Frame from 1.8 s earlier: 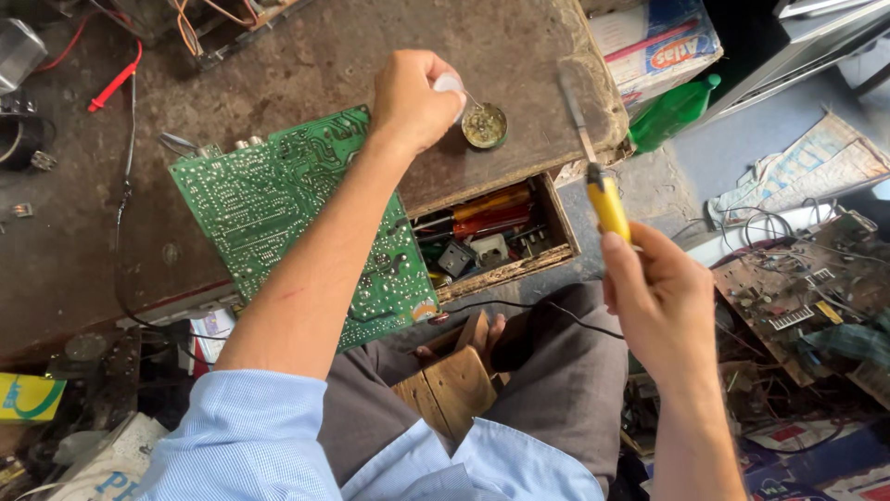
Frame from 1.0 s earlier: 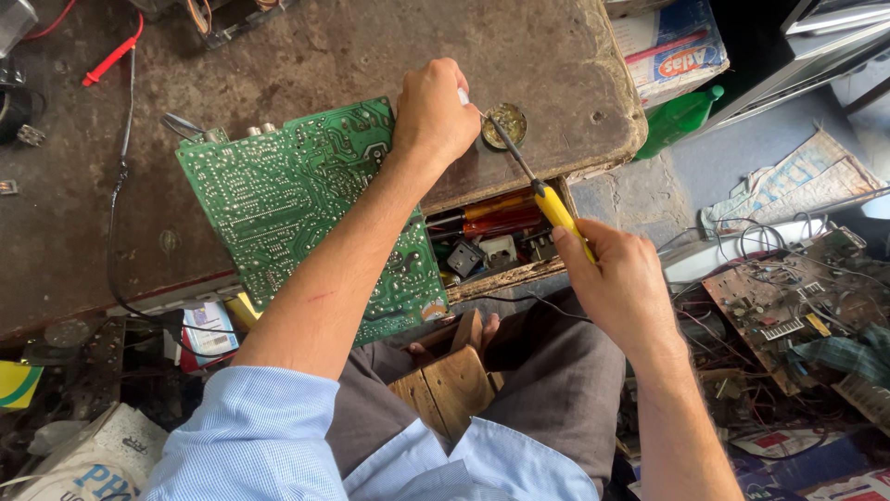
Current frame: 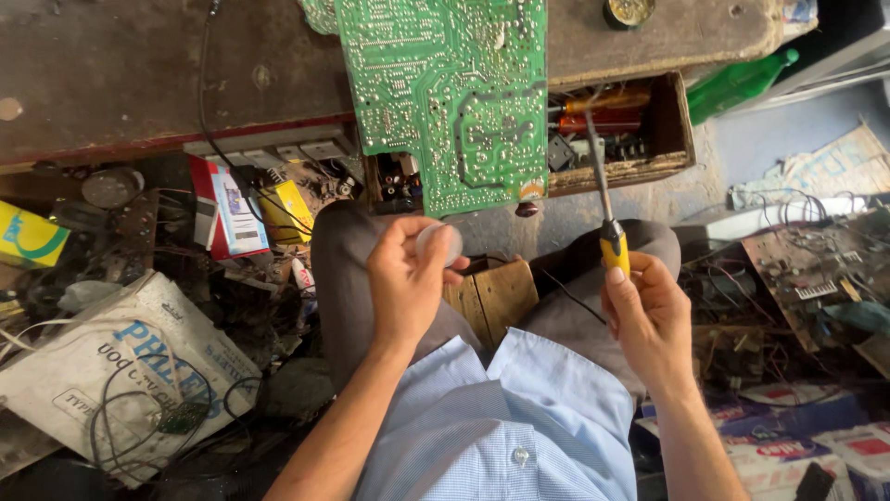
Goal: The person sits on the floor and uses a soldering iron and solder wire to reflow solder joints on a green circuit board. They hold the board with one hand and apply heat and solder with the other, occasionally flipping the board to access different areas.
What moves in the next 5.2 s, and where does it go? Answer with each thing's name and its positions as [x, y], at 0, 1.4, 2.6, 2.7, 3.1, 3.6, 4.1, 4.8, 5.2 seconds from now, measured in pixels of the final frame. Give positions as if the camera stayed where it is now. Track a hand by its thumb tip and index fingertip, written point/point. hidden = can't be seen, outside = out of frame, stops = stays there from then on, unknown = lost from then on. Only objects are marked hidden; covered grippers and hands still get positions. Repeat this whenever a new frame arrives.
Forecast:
yellow-handled soldering iron: [613, 244] [596, 288] [565, 277] [563, 278] [562, 275] [560, 275] [559, 272] [561, 272] [571, 261]
small white spool of solder wick: [438, 245] [435, 226] [465, 207] [464, 206] [466, 206] [466, 207] [465, 212] stops
left hand: [441, 234]/[438, 231] [441, 219]/[435, 210] [475, 201]/[456, 201] [474, 201]/[455, 201] [474, 201]/[455, 201] [474, 202]/[456, 202] stops
right hand: [615, 273]/[606, 266] [604, 316]/[614, 292] [573, 307]/[583, 280] [572, 306]/[581, 279] [571, 304]/[581, 277] [567, 301]/[575, 274] [572, 298]/[577, 272] [575, 297]/[579, 270] [588, 285]/[590, 259]

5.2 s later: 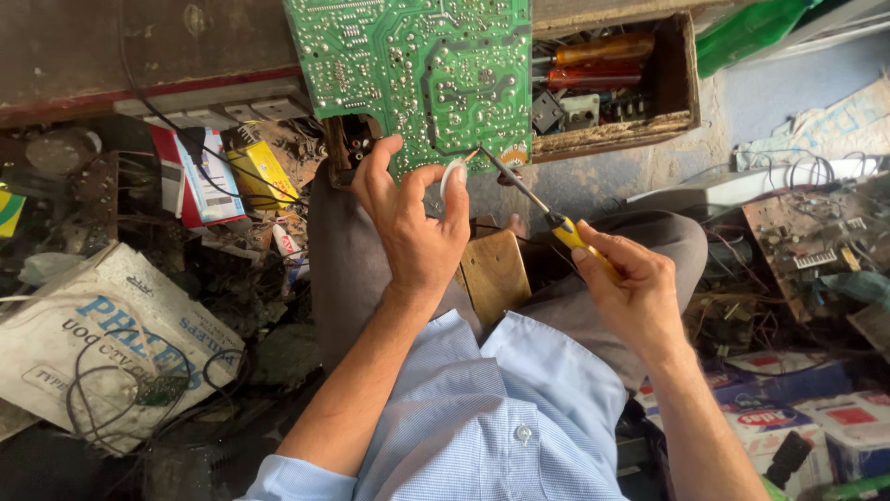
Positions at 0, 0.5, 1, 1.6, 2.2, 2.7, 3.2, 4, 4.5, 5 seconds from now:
yellow-handled soldering iron: [563, 228] [578, 224] [584, 218] [590, 207] [578, 220] [580, 221] [580, 219] [581, 223] [581, 223] [567, 230]
small white spool of solder wick: [453, 178] [467, 185] [476, 179] [470, 180] [462, 190] [464, 184] [463, 190] [465, 188] [465, 188] [458, 179]
left hand: [460, 172]/[440, 172] [474, 179]/[456, 181] [483, 171]/[462, 174] [478, 171]/[458, 176] [468, 184]/[451, 185] [472, 184]/[453, 175] [475, 185]/[453, 179] [475, 184]/[455, 178] [478, 183]/[455, 175] [466, 177]/[449, 172]
right hand: [579, 254]/[582, 226] [598, 247]/[597, 216] [602, 242]/[604, 214] [609, 229]/[609, 199] [597, 240]/[597, 215] [598, 243]/[598, 217] [599, 242]/[598, 217] [603, 246]/[599, 220] [602, 249]/[598, 223] [585, 253]/[585, 224]

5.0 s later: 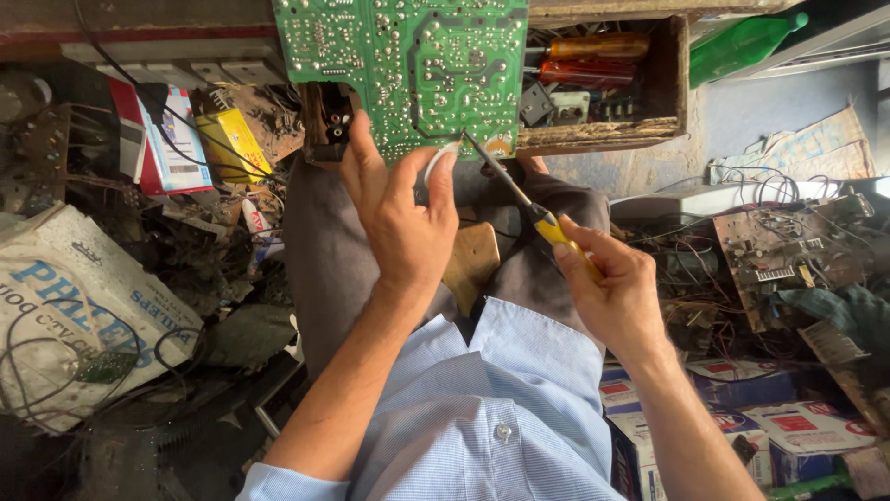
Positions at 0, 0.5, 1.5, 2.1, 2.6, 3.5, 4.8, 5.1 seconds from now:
yellow-handled soldering iron: [547, 224] [573, 271] [544, 251] [537, 240] [541, 242] [543, 240] [539, 235] [548, 249]
small white spool of solder wick: [441, 161] [246, 223] [427, 170] [427, 164] [434, 166] [445, 170] [446, 174] [441, 181]
left hand: [449, 160]/[432, 153] [286, 245]/[288, 242] [432, 166]/[411, 165] [433, 160]/[415, 160] [444, 163]/[423, 164] [454, 166]/[432, 168] [452, 171]/[433, 175] [451, 176]/[431, 177]
right hand: [563, 248]/[565, 220] [595, 294]/[592, 262] [560, 286]/[566, 251] [551, 277]/[552, 240] [552, 278]/[553, 242] [555, 277]/[556, 238] [559, 283]/[548, 233] [574, 293]/[565, 247]

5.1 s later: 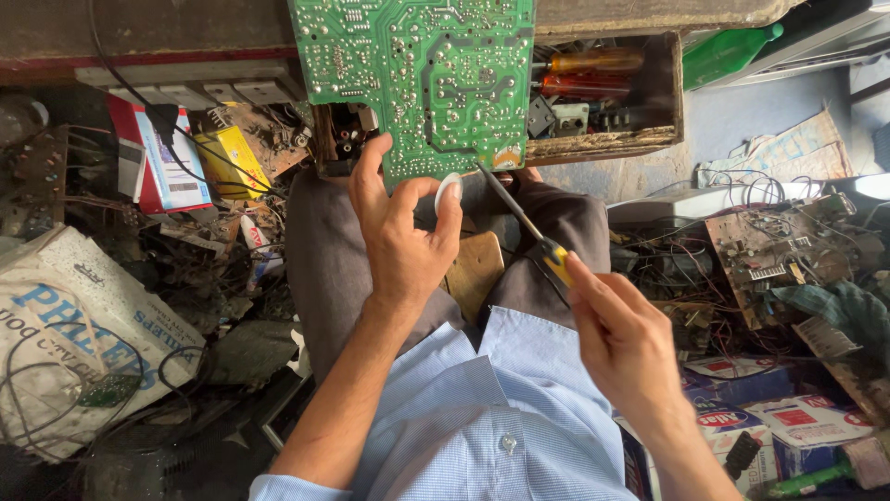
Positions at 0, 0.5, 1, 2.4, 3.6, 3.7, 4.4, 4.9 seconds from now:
yellow-handled soldering iron: [555, 256] [575, 249] [549, 235] [546, 248] [552, 234] [552, 234] [561, 232] [561, 232]
small white spool of solder wick: [448, 193] [452, 170] [448, 165] [441, 178] [455, 183] stops
left hand: [457, 188]/[437, 190] [458, 168]/[438, 173] [454, 164]/[435, 166] [447, 174]/[430, 177] [459, 178]/[443, 183] stops
right hand: [581, 299]/[571, 254] [590, 284]/[592, 245] [565, 271]/[565, 234] [561, 278]/[561, 242] [570, 260]/[564, 231] [571, 259]/[564, 228] [582, 263]/[569, 230] [583, 259]/[570, 228]

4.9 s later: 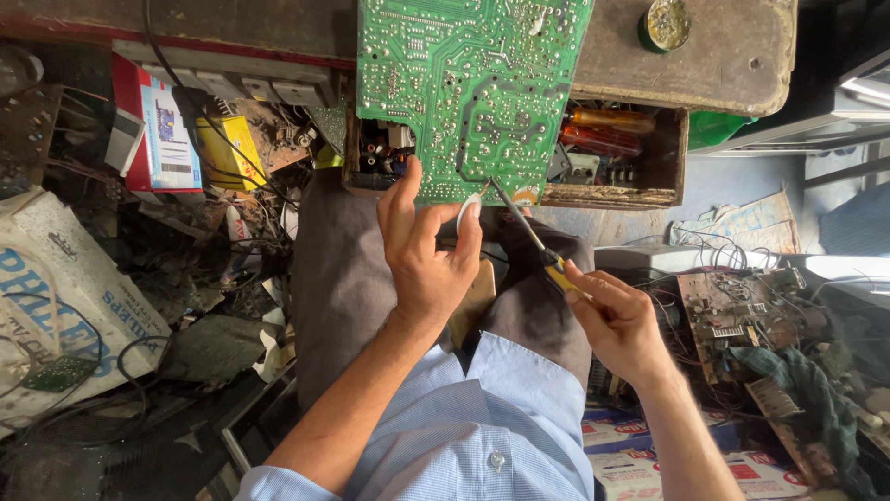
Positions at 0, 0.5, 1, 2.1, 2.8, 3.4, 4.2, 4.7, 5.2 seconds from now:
yellow-handled soldering iron: [556, 270] [553, 276] [544, 306] [541, 297] [533, 291] stops
small white spool of solder wick: [469, 212] [464, 212] [451, 215] [437, 203] [434, 201] [435, 196] [440, 202] stops
left hand: [477, 208]/[457, 213] [471, 208]/[453, 209] [459, 211]/[443, 207] [440, 198]/[421, 201] [440, 194]/[421, 200] [441, 190]/[423, 197] [447, 197]/[427, 203] [450, 201]/[435, 206] [453, 202]/[433, 201]
right hand: [573, 299]/[565, 267] [570, 303]/[566, 269] [574, 340]/[553, 337] [554, 326]/[571, 309] [539, 314]/[550, 297] stops

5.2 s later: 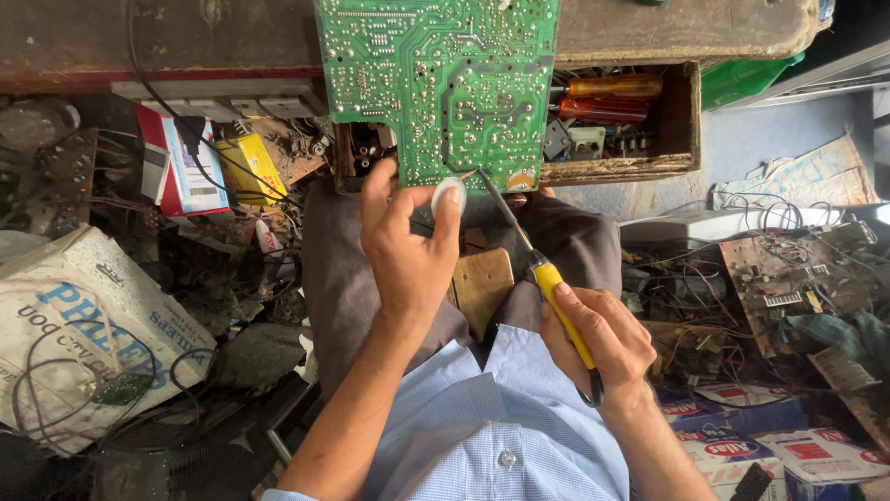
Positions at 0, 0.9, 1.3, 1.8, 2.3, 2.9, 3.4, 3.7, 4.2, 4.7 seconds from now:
yellow-handled soldering iron: [544, 274] [540, 268] [539, 275] [548, 272] [546, 260] [553, 278] [545, 269] [544, 269] [569, 255] [577, 251]
small white spool of solder wick: [449, 198] [445, 197] [448, 203] [452, 205] [447, 198] [449, 196] [448, 195] [450, 199] [468, 212] [469, 209]
left hand: [456, 193]/[436, 194] [453, 192]/[433, 186] [456, 200]/[437, 196] [458, 202]/[439, 198] [454, 193]/[435, 189] [453, 190]/[436, 192] [454, 188]/[436, 190] [456, 192]/[439, 194] [478, 205]/[455, 209] [478, 203]/[454, 205]
right hand: [553, 301]/[559, 283] [548, 301]/[560, 278] [546, 305]/[554, 281] [553, 295]/[561, 278] [557, 295]/[569, 272] [567, 303]/[577, 289] [555, 291]/[567, 278] [554, 291]/[564, 276] [591, 277]/[592, 259] [599, 274]/[596, 254]

